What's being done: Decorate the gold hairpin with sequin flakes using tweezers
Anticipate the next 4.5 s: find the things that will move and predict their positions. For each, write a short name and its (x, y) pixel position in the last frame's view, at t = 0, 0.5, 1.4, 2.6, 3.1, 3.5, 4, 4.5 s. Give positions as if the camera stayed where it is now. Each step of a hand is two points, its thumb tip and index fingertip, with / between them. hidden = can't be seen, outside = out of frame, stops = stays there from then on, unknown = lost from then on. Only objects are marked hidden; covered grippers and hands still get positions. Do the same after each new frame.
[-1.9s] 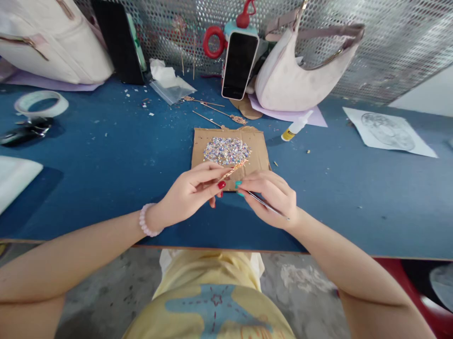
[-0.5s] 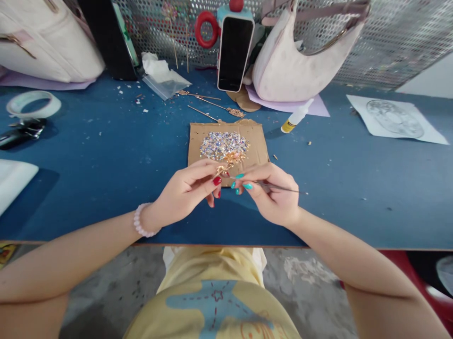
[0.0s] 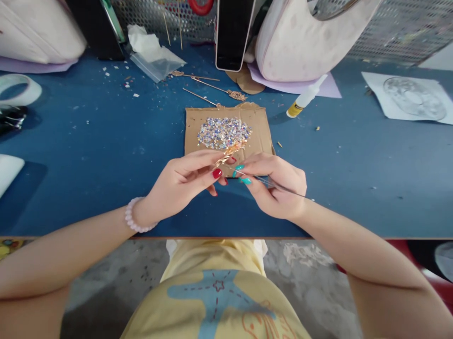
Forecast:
metal tweezers: (275, 186) (275, 186) (266, 188) (260, 190) (269, 173) (269, 169) (265, 173) (266, 164)
left hand: (229, 172)/(237, 165) (233, 170)/(235, 170) (231, 170)/(238, 163) (228, 170)/(238, 159) (229, 170)/(239, 161) (231, 168)/(237, 169) (233, 170)/(236, 172) (226, 165)/(227, 174)
right hand: (240, 177)/(234, 181) (239, 179)/(232, 184) (239, 179)/(230, 181) (235, 178)/(230, 179) (238, 168)/(232, 173) (242, 167)/(233, 173) (236, 174)/(229, 175) (243, 165)/(238, 171)

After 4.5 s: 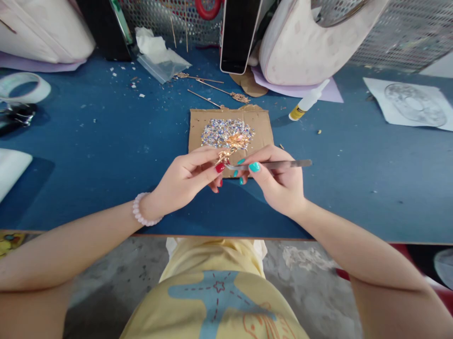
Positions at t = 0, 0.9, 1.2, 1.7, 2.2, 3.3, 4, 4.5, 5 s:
metal tweezers: (270, 165) (268, 166) (267, 186) (267, 186) (270, 184) (272, 192) (276, 198) (272, 193) (276, 184)
left hand: (229, 165)/(230, 174) (224, 168)/(221, 180) (227, 168)/(229, 178) (225, 168)/(237, 172) stops
right hand: (247, 165)/(242, 171) (244, 170)/(239, 174) (236, 180)/(232, 181) (238, 175)/(236, 176) (241, 174)/(236, 176) (244, 175)/(237, 178) (245, 180)/(238, 184) (241, 178)/(235, 178) (244, 173)/(235, 179)

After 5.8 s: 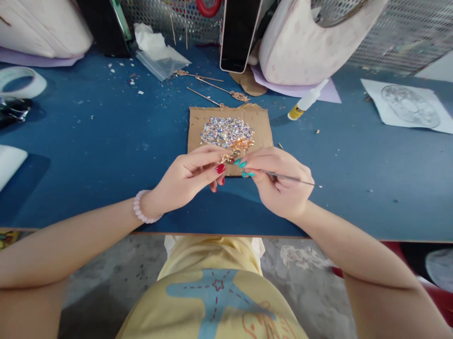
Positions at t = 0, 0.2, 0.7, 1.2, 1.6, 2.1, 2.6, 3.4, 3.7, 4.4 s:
gold hairpin with ornate head: (229, 157) (229, 157) (228, 156) (229, 157) (230, 157) (229, 154) (228, 155) (226, 156) (222, 150) (225, 153)
metal tweezers: (277, 175) (276, 178) (275, 184) (275, 183) (277, 179) (275, 171) (273, 169) (274, 187) (277, 187) (269, 194)
left hand: (229, 167)/(234, 178) (228, 168)/(235, 178) (226, 169)/(242, 167) (231, 170)/(241, 166) (231, 169)/(241, 160) (233, 166)/(240, 162) (230, 165)/(227, 179) (229, 169)/(237, 167) (227, 166)/(233, 159) (232, 166)/(236, 157)
right hand: (245, 167)/(235, 176) (244, 172)/(235, 178) (246, 172)/(237, 176) (243, 173)/(238, 176) (244, 170)/(235, 176) (244, 166)/(235, 172) (245, 169)/(233, 171) (243, 177)/(235, 179) (249, 176)/(239, 178) (239, 179)/(235, 177)

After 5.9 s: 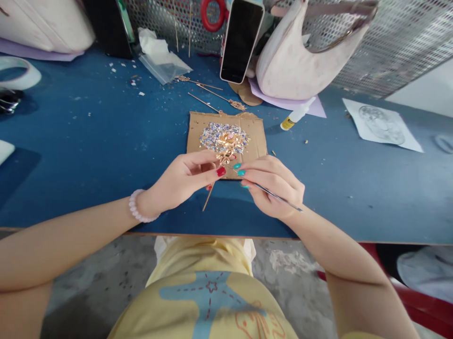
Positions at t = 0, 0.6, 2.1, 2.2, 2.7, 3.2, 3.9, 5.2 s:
gold hairpin with ornate head: (224, 158) (218, 163) (221, 155) (221, 155) (222, 159) (223, 162) (224, 167) (229, 166)
metal tweezers: (271, 193) (270, 201) (265, 171) (266, 173) (273, 182) (275, 190) (278, 208) (273, 212)
left hand: (232, 175)/(224, 175) (222, 173)/(219, 183) (221, 167)/(224, 175) (222, 169)/(222, 181) (223, 171)/(228, 177) (225, 173)/(231, 181) (227, 175)/(229, 191) (230, 180)/(229, 186)
right hand: (244, 181)/(234, 181) (240, 189)/(232, 186) (240, 163)/(231, 170) (236, 166)/(229, 172) (243, 177)/(236, 177) (247, 182)/(236, 184) (245, 190)/(236, 191) (238, 195)/(233, 197)

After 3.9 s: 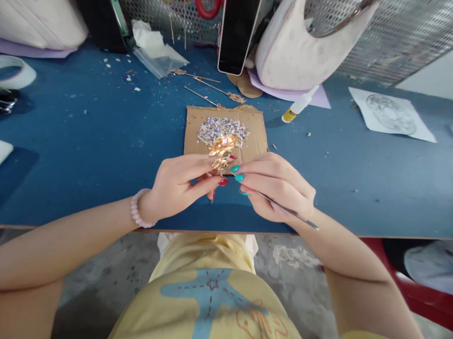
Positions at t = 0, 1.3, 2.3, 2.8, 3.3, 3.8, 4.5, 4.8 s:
metal tweezers: (276, 203) (271, 207) (278, 207) (279, 210) (280, 210) (279, 179) (294, 188) (286, 182)
left hand: (223, 170)/(226, 187) (227, 175)/(227, 182) (228, 176)/(220, 187) (231, 177)/(220, 188) (232, 184)/(226, 185) (227, 178)/(220, 190) (229, 180)/(221, 192) (228, 175)/(218, 192)
right hand: (241, 185)/(233, 186) (234, 191)/(229, 193) (246, 188)/(240, 190) (245, 195)/(241, 195) (243, 196)/(238, 195) (244, 181)/(237, 187) (254, 180)/(244, 185) (242, 183)/(235, 191)

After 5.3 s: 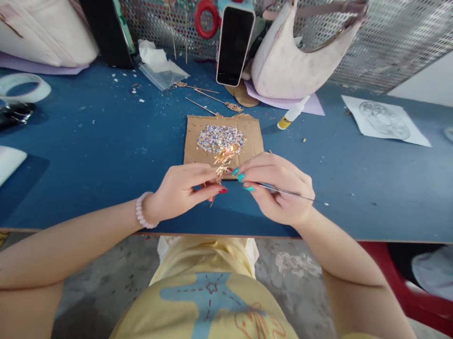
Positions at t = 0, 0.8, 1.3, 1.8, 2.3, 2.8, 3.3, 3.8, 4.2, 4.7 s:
gold hairpin with ornate head: (222, 169) (221, 166) (221, 164) (218, 162) (214, 155) (217, 161) (216, 161) (206, 154) (204, 146) (203, 155)
metal tweezers: (273, 188) (270, 159) (262, 168) (255, 190) (257, 185) (254, 189) (256, 197) (272, 142) (259, 131) (263, 138)
left hand: (226, 181)/(216, 194) (221, 179)/(217, 193) (219, 176)/(215, 193) (221, 174)/(217, 185) (220, 168)/(216, 176) (219, 174)/(219, 180) (217, 172)/(223, 178) (211, 160)/(218, 165) (210, 150)/(199, 158) (205, 154)/(217, 161)
right hand: (244, 182)/(235, 186) (250, 157)/(244, 166) (242, 168)/(234, 173) (233, 181)/(227, 179) (234, 176)/(229, 174) (234, 179)/(227, 178) (232, 186)/(223, 185) (254, 142)/(249, 142) (245, 133)/(244, 135) (250, 140)/(248, 140)

